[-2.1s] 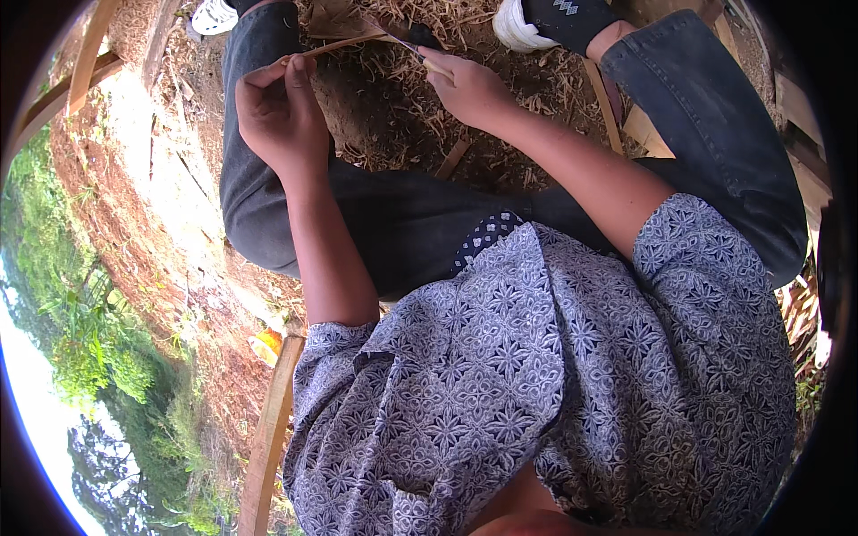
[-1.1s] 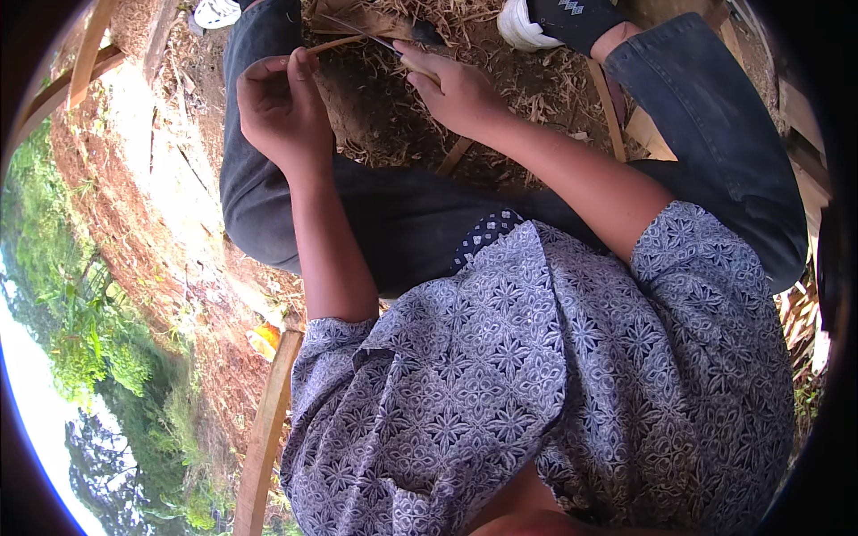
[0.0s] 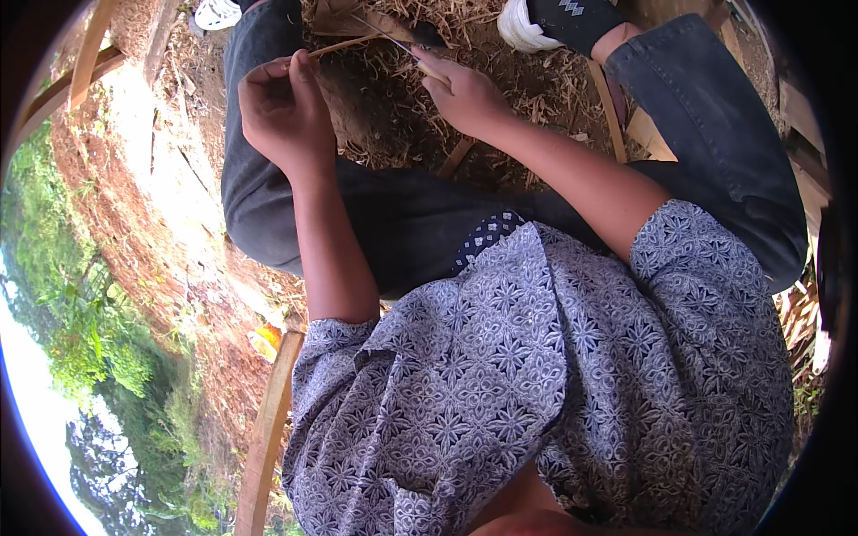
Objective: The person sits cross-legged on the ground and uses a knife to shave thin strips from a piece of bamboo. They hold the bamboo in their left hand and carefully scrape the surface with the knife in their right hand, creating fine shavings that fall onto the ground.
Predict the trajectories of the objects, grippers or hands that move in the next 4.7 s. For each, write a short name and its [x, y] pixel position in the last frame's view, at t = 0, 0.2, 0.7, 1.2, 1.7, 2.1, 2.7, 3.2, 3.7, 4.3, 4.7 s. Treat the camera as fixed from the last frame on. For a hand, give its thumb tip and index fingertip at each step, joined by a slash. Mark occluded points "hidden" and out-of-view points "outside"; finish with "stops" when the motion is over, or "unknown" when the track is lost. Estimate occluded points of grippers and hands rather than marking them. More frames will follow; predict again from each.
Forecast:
thin bamboo strip: [332, 47] [332, 51] [332, 48] [335, 49] [334, 49] [334, 48] [333, 51] [335, 49] [335, 50] [333, 50] [276, 75]
knife with wooden handle: [414, 58] [372, 56] [407, 57] [394, 57] [398, 55] [419, 59] [361, 59] [420, 56] [367, 62] [373, 57] [435, 54]
left hand: [303, 53]/[294, 67] [308, 54]/[301, 65] [304, 58]/[295, 66] [307, 58]/[300, 70] [305, 56]/[298, 72] [306, 54]/[297, 70] [308, 56]/[300, 73] [311, 54]/[300, 72] [312, 54]/[299, 76] [311, 55]/[299, 81] [203, 158]/[213, 161]
right hand: [416, 85]/[403, 53] [399, 84]/[385, 47] [419, 85]/[405, 52] [413, 83]/[398, 49] [409, 82]/[393, 48] [420, 80]/[405, 49] [406, 82]/[385, 50] [431, 79]/[417, 51] [410, 85]/[388, 48] [410, 88]/[391, 54] [449, 75]/[444, 49]

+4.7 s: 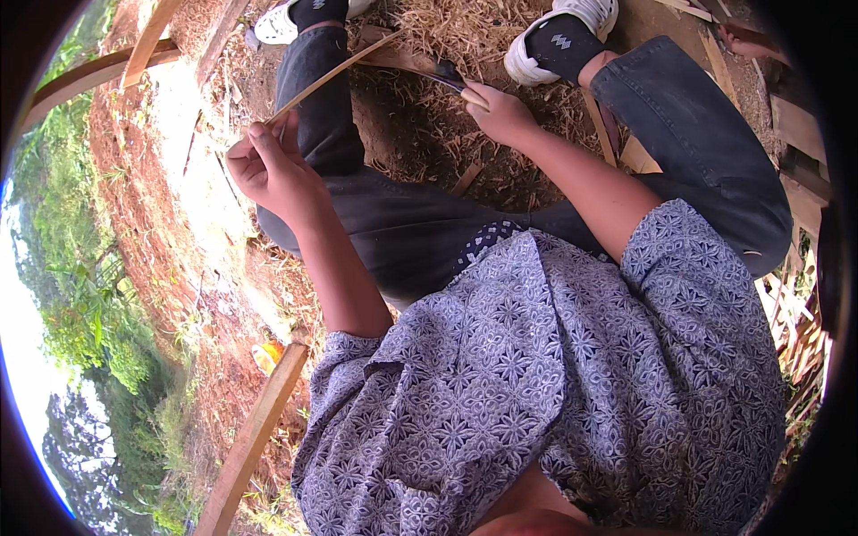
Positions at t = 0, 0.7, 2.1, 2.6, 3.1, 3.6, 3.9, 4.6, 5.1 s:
thin bamboo strip: [326, 78] [435, 156] [405, 127] [416, 116] [378, 166] [341, 223] [321, 257] [282, 331] [333, 241]
knife with wooden handle: [457, 87] [476, 100] stops
left hand: [255, 130]/[261, 136] [299, 209]/[309, 207] [398, 124]/[400, 104] [409, 114]/[410, 99] [343, 167]/[347, 159] [341, 333]/[331, 285] [351, 298]/[344, 249] [197, 375]/[185, 347] [271, 244]/[303, 203]
right hand: [468, 107]/[466, 84] [619, 105]/[581, 85] outside [507, 520]/[417, 533] [499, 512]/[413, 521] [493, 511]/[412, 517] [486, 504]/[407, 506] [441, 466]/[369, 455] [378, 401]/[323, 377]

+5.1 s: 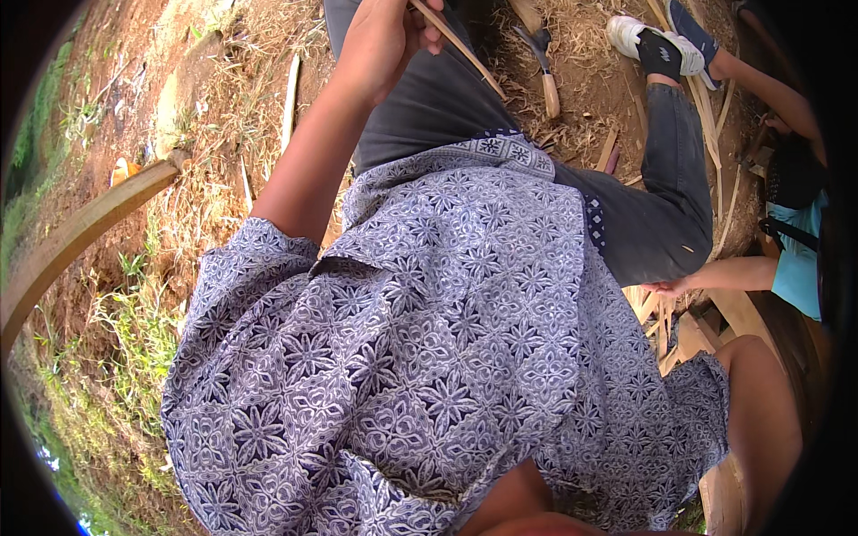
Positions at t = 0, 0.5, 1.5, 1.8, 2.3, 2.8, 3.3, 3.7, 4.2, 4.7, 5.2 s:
thin bamboo strip: [429, 15] [498, 34] [597, 122] [598, 98] [524, 7] outside hidden hidden hidden outside outside
knife with wooden handle: [547, 72] [547, 72] [547, 72] [547, 72] [547, 72] [569, 71] [575, 73] [583, 85] [580, 91] [565, 64] [539, 54]
left hand: outside outside [521, 96]/[515, 125] [537, 90]/[525, 103] [513, 16]/[508, 8] outside outside outside outside outside outside
right hand: [353, 176]/[306, 93] [753, 200]/[754, 118] [657, 152]/[672, 118] [665, 122]/[671, 101] [587, 97]/[585, 88] [565, 101]/[568, 94] [563, 106]/[577, 93] [579, 99]/[585, 91] [581, 96]/[572, 98] [565, 70]/[555, 75] [535, 57]/[535, 52]

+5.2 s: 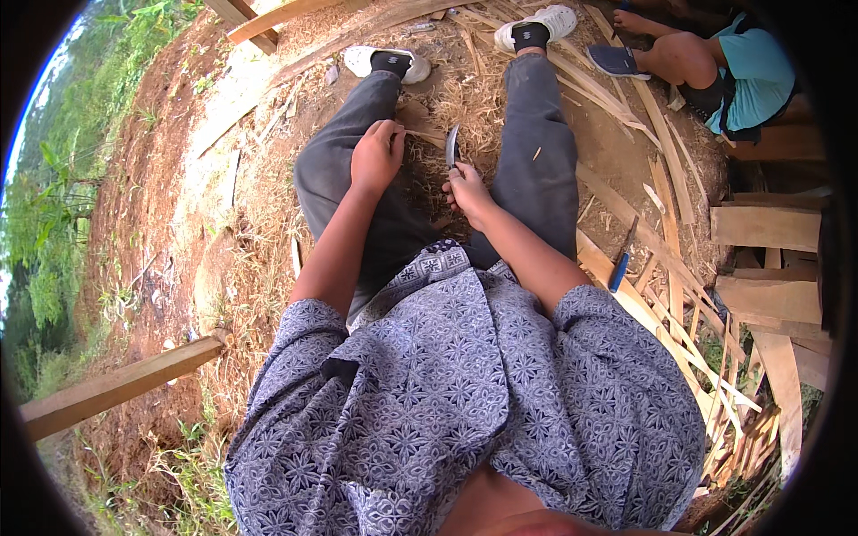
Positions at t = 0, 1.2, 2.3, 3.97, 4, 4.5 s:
thin bamboo strip: [410, 133] [421, 151] [430, 154] [430, 164] [430, 163] [437, 161]
left hand: [403, 132]/[400, 130] [405, 156]/[399, 157] [419, 162]/[416, 161] [411, 170]/[413, 167] [412, 170]/[413, 167] [426, 168]/[422, 168]
right hand: [448, 172]/[450, 166] [436, 177]/[434, 170] [440, 172]/[442, 176] [441, 180]/[444, 186] [439, 180]/[441, 186] [447, 179]/[449, 184]

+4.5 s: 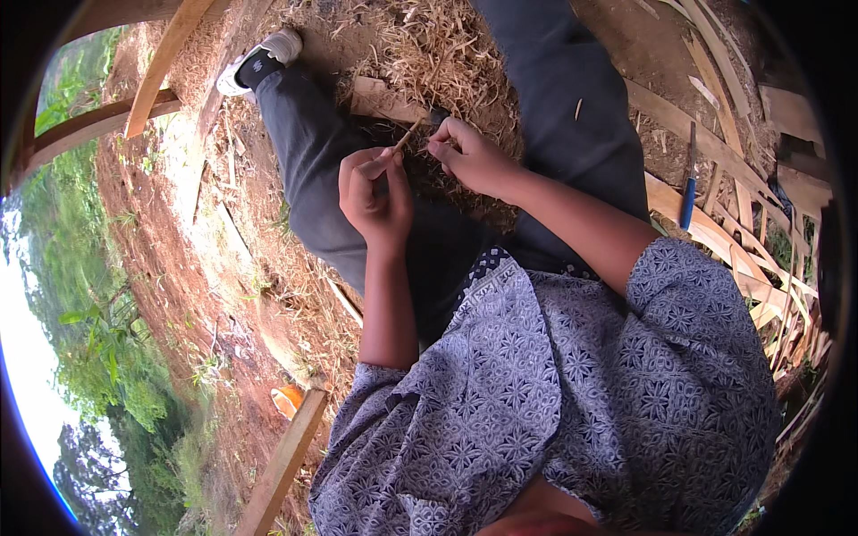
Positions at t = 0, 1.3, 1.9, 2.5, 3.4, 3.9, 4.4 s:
thin bamboo strip: [399, 143] [397, 140] [389, 139] [386, 139] [377, 142] stops
left hand: [393, 156]/[388, 162] [391, 151]/[384, 156] [377, 154]/[372, 153] [376, 154]/[369, 153] [368, 150]/[361, 153] stops

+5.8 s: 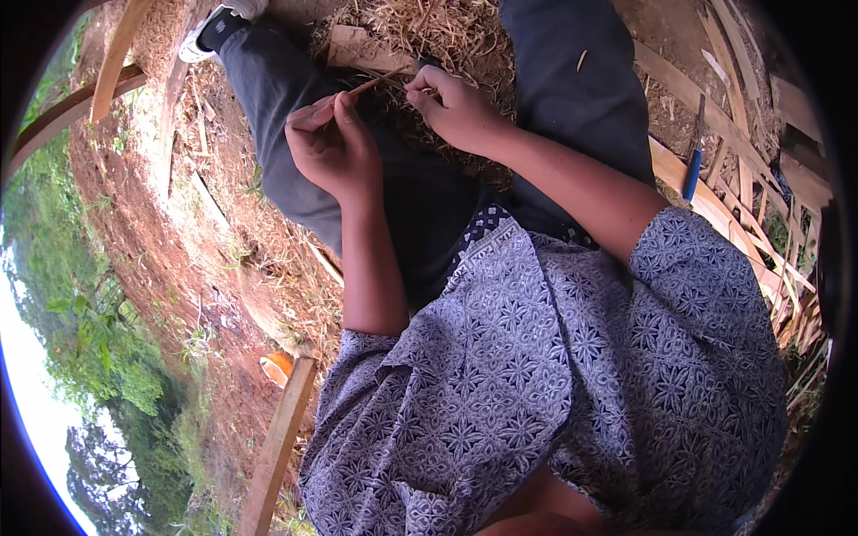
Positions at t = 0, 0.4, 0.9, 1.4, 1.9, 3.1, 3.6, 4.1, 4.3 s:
knife with wooden handle: [402, 87] [408, 84] [400, 87] [409, 85] [428, 80] [404, 86] [412, 86] [418, 86] [430, 83]
right hand: [410, 96]/[415, 93] [422, 88]/[425, 86] [414, 96]/[416, 94] [414, 95]/[418, 90] [426, 88]/[430, 85] [419, 94]/[423, 92] [422, 91]/[426, 89] [423, 93]/[426, 90] [428, 89]/[431, 87]

